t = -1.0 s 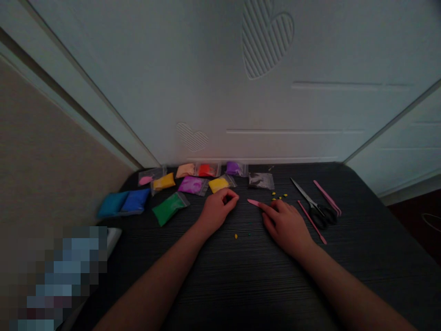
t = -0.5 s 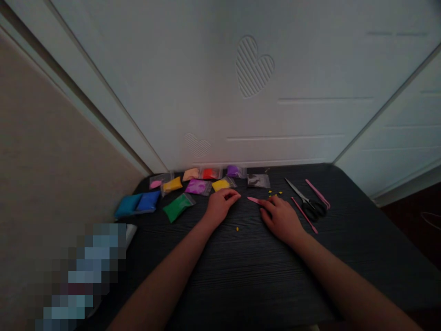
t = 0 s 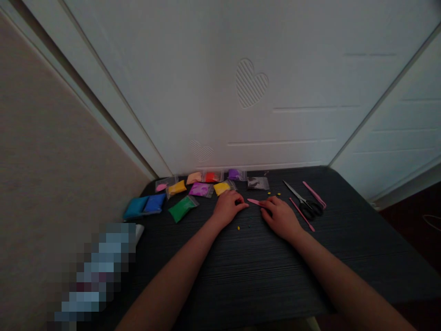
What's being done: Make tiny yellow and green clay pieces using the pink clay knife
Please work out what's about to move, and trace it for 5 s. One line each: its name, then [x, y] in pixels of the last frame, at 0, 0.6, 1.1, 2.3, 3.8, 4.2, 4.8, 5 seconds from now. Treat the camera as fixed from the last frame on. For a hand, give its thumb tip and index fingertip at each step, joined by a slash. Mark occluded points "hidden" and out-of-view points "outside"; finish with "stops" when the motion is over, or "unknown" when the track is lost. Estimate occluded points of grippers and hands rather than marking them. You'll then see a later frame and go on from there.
left hand: [249, 206]/[245, 205] [235, 200]/[235, 195] [245, 203]/[244, 199] [212, 191]/[215, 184] [230, 188]/[232, 187] stops
right hand: [264, 210]/[260, 204] [265, 210]/[259, 204] [265, 210]/[259, 204] [265, 209]/[259, 205] [237, 190]/[236, 190] [236, 191]/[231, 192] [235, 193]/[229, 192] [233, 194]/[229, 192]

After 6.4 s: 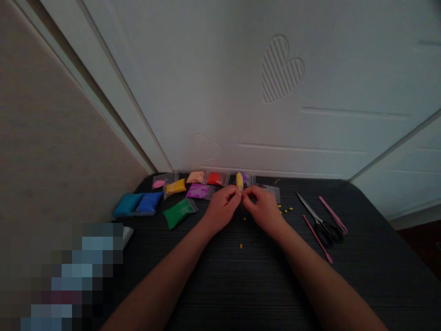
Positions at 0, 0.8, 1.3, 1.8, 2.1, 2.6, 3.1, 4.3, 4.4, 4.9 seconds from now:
small zip bag of bright yellow clay: [240, 182] [241, 189] [242, 197] [239, 199] [227, 195] [235, 198] [242, 206] [246, 200] stops
left hand: [241, 193]/[240, 202] [247, 204]/[245, 178] [252, 207]/[248, 186] [248, 205]/[251, 192] [234, 192]/[235, 187] [244, 203]/[240, 186] [254, 215]/[251, 193] [242, 208]/[247, 188] [242, 206]/[247, 188] [242, 207]/[249, 196]
right hand: [245, 197]/[242, 198] [250, 192]/[251, 195] [253, 196]/[253, 195] [247, 199]/[245, 193] [249, 212]/[248, 210] [254, 203]/[252, 205] [249, 205]/[248, 206] [254, 198]/[252, 201] [258, 192]/[252, 196] [253, 193]/[249, 193]

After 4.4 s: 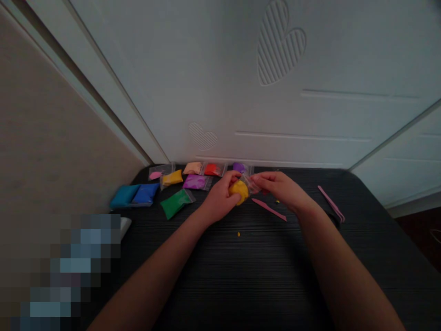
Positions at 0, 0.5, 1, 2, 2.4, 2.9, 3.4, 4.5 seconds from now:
small zip bag of bright yellow clay: [241, 189] [240, 191] [241, 192] [240, 193] [243, 189] [239, 192] [233, 199] [234, 198]
left hand: [238, 196]/[243, 178] [238, 197]/[245, 186] [241, 184]/[241, 185] [239, 184]/[240, 188] [240, 184]/[240, 188] [233, 176]/[235, 184] [231, 187]/[232, 178] [225, 183]/[227, 180]
right hand: [253, 182]/[247, 186] [249, 183]/[245, 183] [248, 185]/[244, 186] [248, 185]/[244, 184] [253, 181]/[252, 183] [253, 183]/[253, 186] [255, 192]/[250, 191] [263, 233]/[256, 222]

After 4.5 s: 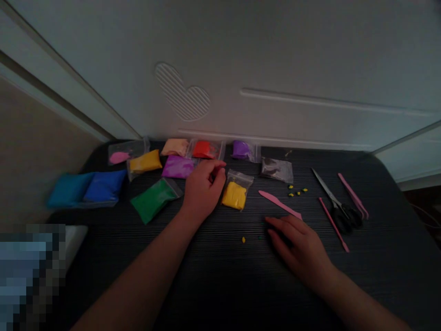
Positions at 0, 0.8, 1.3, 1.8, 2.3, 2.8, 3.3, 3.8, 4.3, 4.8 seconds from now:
tiny green clay piece: [259, 238] [264, 229] hidden hidden hidden hidden hidden hidden hidden hidden
left hand: [224, 172]/[226, 166] [234, 179]/[231, 168] [242, 203]/[236, 184] [237, 198]/[235, 181] [237, 200]/[236, 185] stops
right hand: [274, 238]/[265, 223] [271, 231]/[264, 222] [269, 230]/[263, 219] [267, 244]/[261, 236] [255, 227]/[251, 222] [264, 231]/[256, 217] [274, 237]/[263, 221] [273, 240]/[263, 225] [273, 244]/[262, 230] [273, 246]/[263, 231]

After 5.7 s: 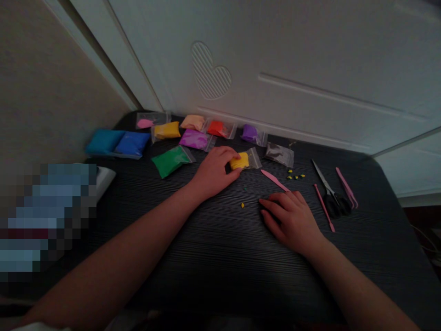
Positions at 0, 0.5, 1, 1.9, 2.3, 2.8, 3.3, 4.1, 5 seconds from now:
right hand: [266, 214]/[259, 201] [265, 213]/[259, 199] [265, 213]/[259, 200] [266, 217]/[260, 203] [265, 217]/[260, 202] [267, 214]/[261, 198] [269, 204]/[263, 197] [265, 210]/[261, 202] [266, 216]/[260, 206]

